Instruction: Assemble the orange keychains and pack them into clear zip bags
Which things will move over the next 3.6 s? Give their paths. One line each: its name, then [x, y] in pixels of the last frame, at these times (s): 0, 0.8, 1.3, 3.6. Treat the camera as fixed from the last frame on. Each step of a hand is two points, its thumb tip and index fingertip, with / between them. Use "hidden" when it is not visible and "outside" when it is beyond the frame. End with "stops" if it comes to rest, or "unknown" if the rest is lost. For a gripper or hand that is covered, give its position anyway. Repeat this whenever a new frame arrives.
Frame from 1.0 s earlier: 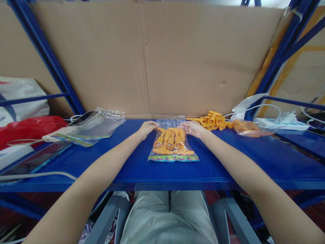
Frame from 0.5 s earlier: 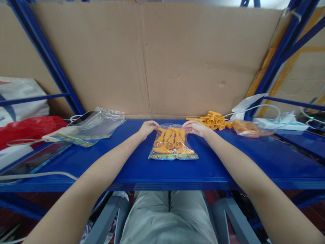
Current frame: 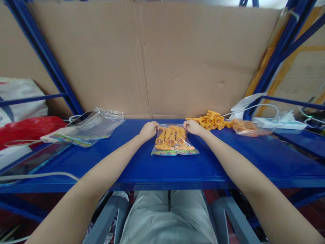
clear zip bag of orange keychains: [173, 140] [173, 140] [170, 144] [266, 125]
left hand: [154, 129]/[158, 131] [153, 125]/[159, 125] [156, 122]/[162, 123] [152, 126]/[157, 124]
right hand: [187, 128]/[186, 130] [177, 127]/[183, 127] [175, 132]/[174, 132] [258, 123]/[279, 118]

